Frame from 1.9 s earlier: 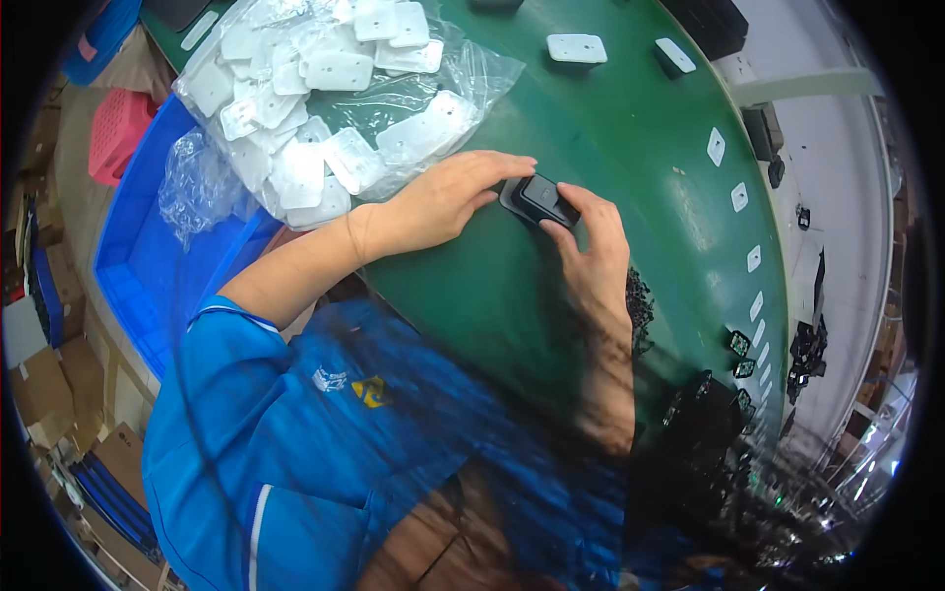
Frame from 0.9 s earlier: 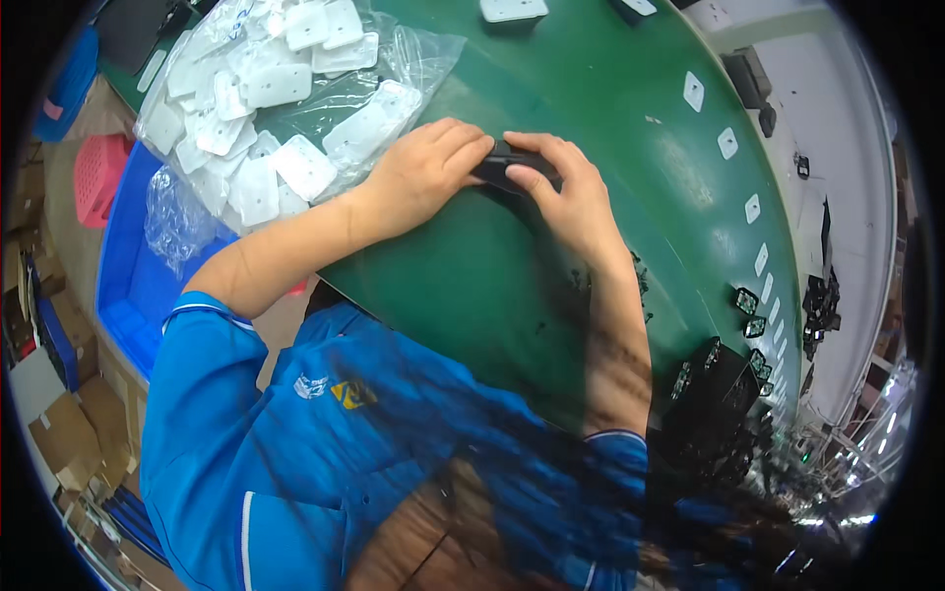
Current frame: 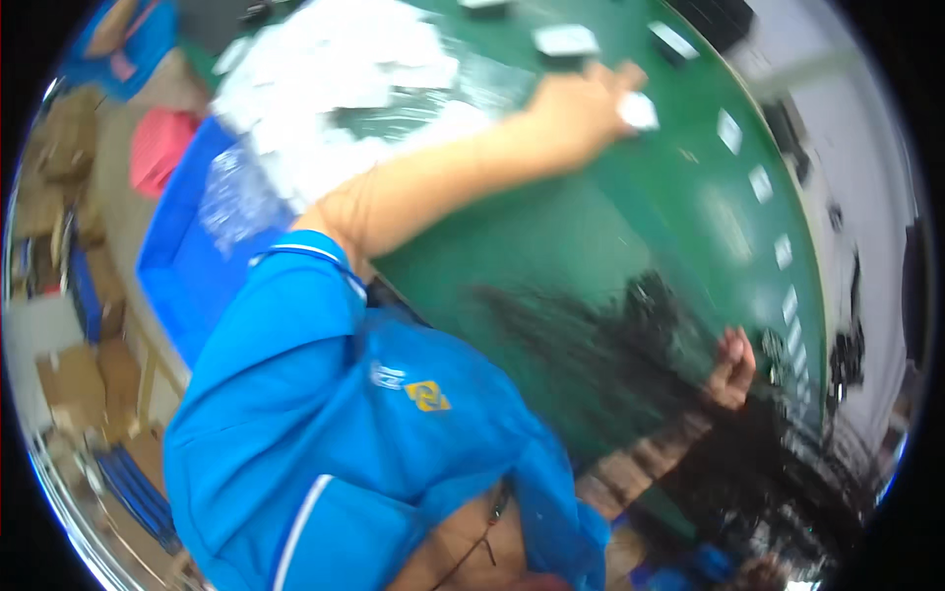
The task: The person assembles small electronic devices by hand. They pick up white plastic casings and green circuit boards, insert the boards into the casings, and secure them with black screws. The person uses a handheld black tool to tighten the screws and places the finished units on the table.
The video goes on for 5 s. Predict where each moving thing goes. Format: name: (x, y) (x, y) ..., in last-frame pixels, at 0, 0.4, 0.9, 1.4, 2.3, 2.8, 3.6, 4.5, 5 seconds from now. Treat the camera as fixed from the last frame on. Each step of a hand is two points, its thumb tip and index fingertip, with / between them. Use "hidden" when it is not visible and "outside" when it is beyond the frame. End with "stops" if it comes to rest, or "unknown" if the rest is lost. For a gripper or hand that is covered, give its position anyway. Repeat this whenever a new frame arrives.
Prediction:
white plastic cover: (636, 111) (618, 96) stops
white plastic cover: hidden hidden (432, 118) (544, 254) (617, 282) (611, 276) (603, 289) (619, 291) (617, 294)
left hand: (624, 130)/(625, 78) (374, 106)/(383, 74) (415, 110)/(434, 86) (528, 258)/(544, 261) (593, 303)/(613, 299) (596, 291)/(595, 290) (585, 286)/(601, 279) (591, 296)/(601, 291) (591, 298)/(596, 294)
right hand: (738, 345)/(738, 329) (715, 318)/(714, 304) (675, 304)/(676, 299) (637, 278)/(640, 274) (615, 310)/(639, 273) (604, 310)/(617, 308) (609, 313)/(619, 313) (605, 306)/(612, 316) (610, 308)/(620, 312)

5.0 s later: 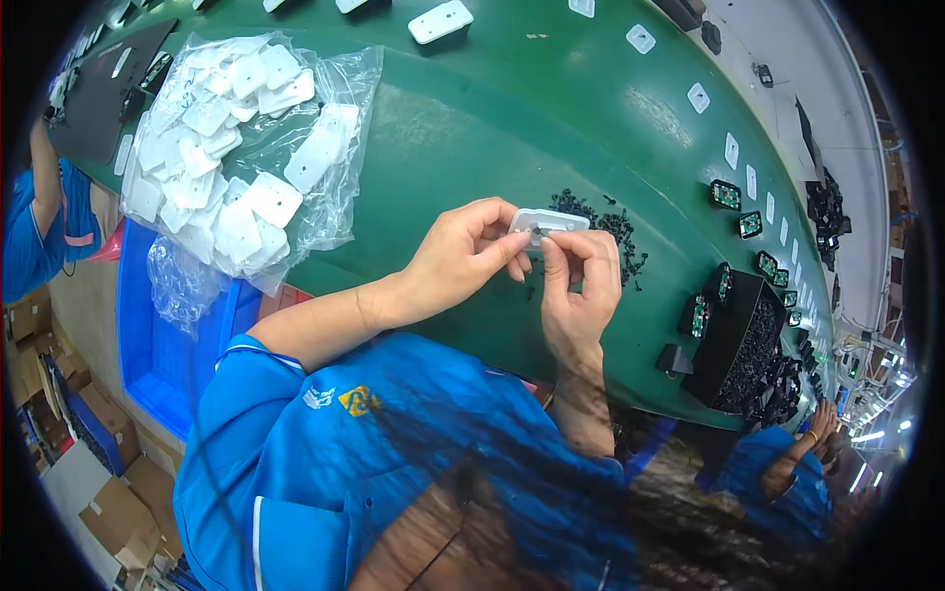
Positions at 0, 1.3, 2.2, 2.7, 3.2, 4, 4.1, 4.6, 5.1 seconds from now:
white plastic cover: (548, 225) (525, 215) (507, 205) (446, 184) (435, 184) (451, 168) (448, 168) (426, 167) (453, 123)
black housing with circuit board: (725, 194) (725, 194) (725, 194) (725, 194) (725, 194) (528, 155) (529, 151) (446, 161) (437, 170)
small black plastic button: (536, 230) (519, 227) (498, 207) (465, 190) (436, 177) (456, 167) (455, 166) hidden hidden
left hand: (523, 239)/(528, 233) (503, 229)/(502, 227) (467, 196)/(477, 189) (441, 155)/(442, 149) (440, 225)/(435, 151) (422, 189)/(447, 138) (424, 189)/(447, 137) (409, 176)/(424, 125) (410, 187)/(437, 153)
right hand: (545, 242)/(558, 241) (524, 239)/(537, 234) (498, 213)/(515, 209) (573, 194)/(571, 186) (735, 148)/(741, 130) (544, 132)/(553, 129) (552, 120)/(563, 114) (475, 182)/(472, 138) (463, 184)/(452, 147)

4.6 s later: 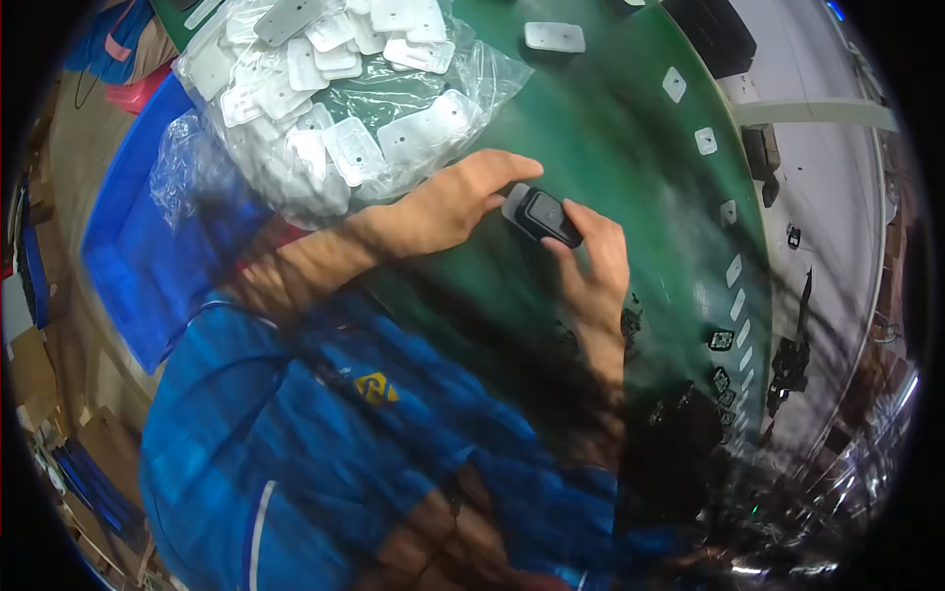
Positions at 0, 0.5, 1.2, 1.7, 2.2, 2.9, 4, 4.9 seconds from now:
white plastic cover: (515, 204) (555, 176) (599, 146) (607, 104) (593, 70) stops
black housing with circuit board: (545, 216) (529, 216) (601, 128) (595, 109) (588, 89) stops
white plastic cover: (288, 16) (288, 16) (288, 16) (288, 16) (288, 16) (393, 86) (522, 221) (452, 227)
black housing with circuit board: hidden hidden hidden hidden hidden (406, 115) (541, 282) (549, 261)
left hand: (495, 203)/(538, 169) (488, 212)/(532, 198) (583, 139)/(575, 126) (595, 97)/(578, 85) (387, 3)/outside (389, 125)/(391, 59) (509, 230)/(521, 222) (447, 215)/(458, 205)
right hand: (551, 240)/(572, 205) (536, 235)/(547, 200) (636, 195)/(634, 182) (633, 232)/(629, 222) (617, 216)/(611, 203) (504, 192)/(532, 129) (544, 300)/(571, 272) (537, 268)/(566, 241)

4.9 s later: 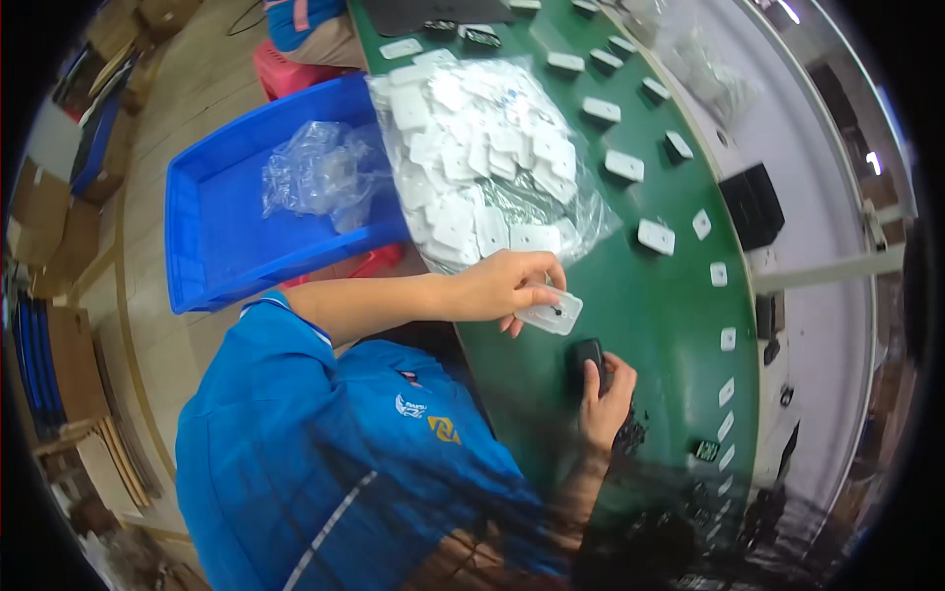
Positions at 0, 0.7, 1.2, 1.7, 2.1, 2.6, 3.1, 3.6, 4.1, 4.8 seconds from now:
white plastic cover: (549, 309) (395, 36) (427, 18) stops
black housing with circuit board: (592, 365) (587, 353) (644, 323) (700, 300) (697, 339) (723, 374) (706, 341) (694, 330) (705, 338) (693, 303)
white plastic cover: (701, 223) (701, 223) (701, 223) (701, 223) (692, 210) (697, 228) (682, 330) hidden hidden (696, 293)
black housing with circuit board: (704, 451) (704, 451) (704, 451) (704, 451) (704, 451) (704, 451) (704, 451) (704, 451) (704, 451) (705, 411)
left hand: (553, 298)/(557, 296) (382, 35)/(379, 33) (389, 5)/(378, 3) (699, 230)/(683, 194) (678, 221)/(676, 195) (677, 231)/(676, 205) (658, 317)/(684, 314) (647, 308)/(674, 327) (662, 324)/(683, 319) (672, 282)/(661, 269)
right hand: (583, 368)/(608, 354) (586, 382)/(606, 355) (621, 363)/(645, 346) (674, 329)/(691, 314) (665, 355)/(686, 339) (691, 387)/(709, 375) (677, 357)/(693, 342) (667, 349)/(683, 332) (683, 335)/(686, 324) (693, 414)/(712, 404)

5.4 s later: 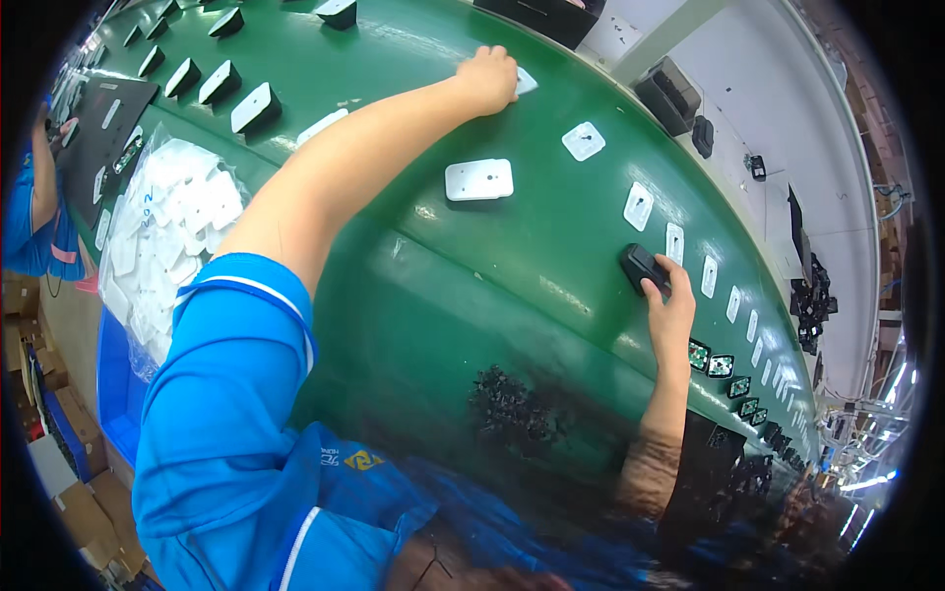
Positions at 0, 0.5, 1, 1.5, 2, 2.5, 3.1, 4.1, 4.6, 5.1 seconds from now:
white plastic cover: (521, 81) (504, 112) (490, 90) (476, 72) (463, 55) (448, 48) (448, 48) (448, 48) hidden hidden
black housing with circuit board: (644, 270) (532, 106) (512, 109) (501, 97) (465, 77) (454, 68) (454, 68) (454, 68) hidden hidden
black housing with circuit board: (697, 355) (697, 355) (697, 355) (697, 355) (697, 355) (672, 335) (669, 324) (599, 394) (485, 477) (465, 477)
left hand: (514, 103)/(504, 72) (484, 95)/(523, 82) (465, 103)/(513, 92) (469, 108)/(489, 83) (444, 44)/(437, 57) (423, 5)/outside (634, 321)/(649, 294) (627, 359)/(619, 399) (479, 516)/(502, 462) (446, 517)/(480, 460)
right hand: (646, 282)/(660, 257) (543, 120)/(547, 90) (528, 119)/(528, 93) (501, 101)/(505, 80) (621, 205)/(634, 181) (685, 349)/(689, 336) (677, 321)/(683, 318) (622, 431)/(636, 409) (500, 494)/(507, 491) (485, 490)/(491, 486)

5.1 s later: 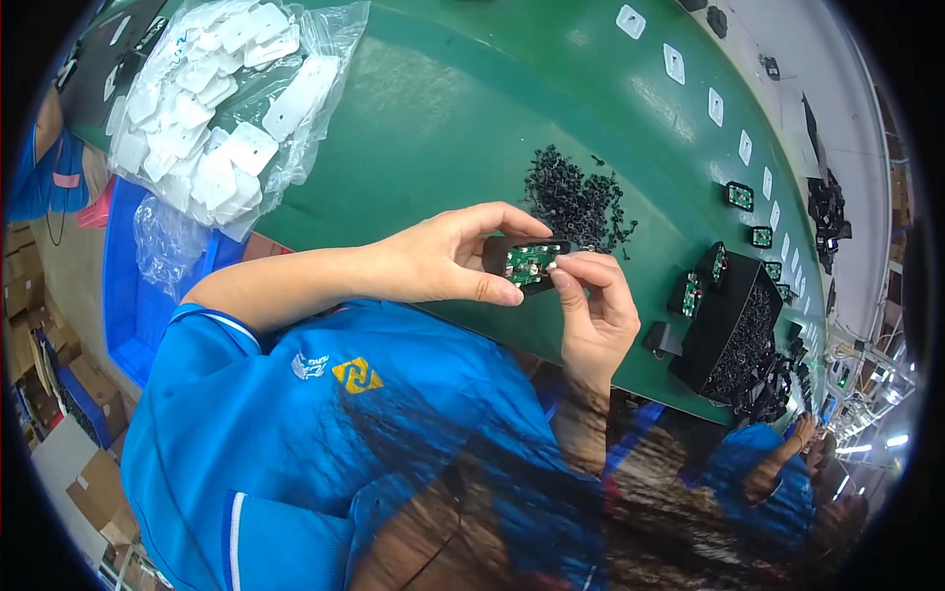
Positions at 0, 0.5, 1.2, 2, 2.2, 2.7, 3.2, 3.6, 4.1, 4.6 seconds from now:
black housing with circuit board: (527, 263) (527, 262) (525, 269) (506, 292) (501, 296) (506, 304) (514, 301) (536, 267) (543, 265) (593, 253)
left hand: (515, 300)/(546, 236) (512, 292)/(534, 234) (512, 301)/(534, 246) (498, 326)/(519, 275) (494, 329)/(513, 279) (502, 330)/(517, 283) (504, 338)/(522, 277) (519, 319)/(533, 238) (518, 324)/(537, 242) (553, 283)/(576, 218)
right hand: (555, 271)/(562, 262) (545, 280)/(560, 275) (546, 294)/(556, 282) (527, 319)/(528, 305) (518, 316)/(527, 307) (526, 324)/(528, 306) (517, 317)/(527, 312) (542, 290)/(563, 272) (547, 285)/(555, 272) (618, 288)/(626, 208)

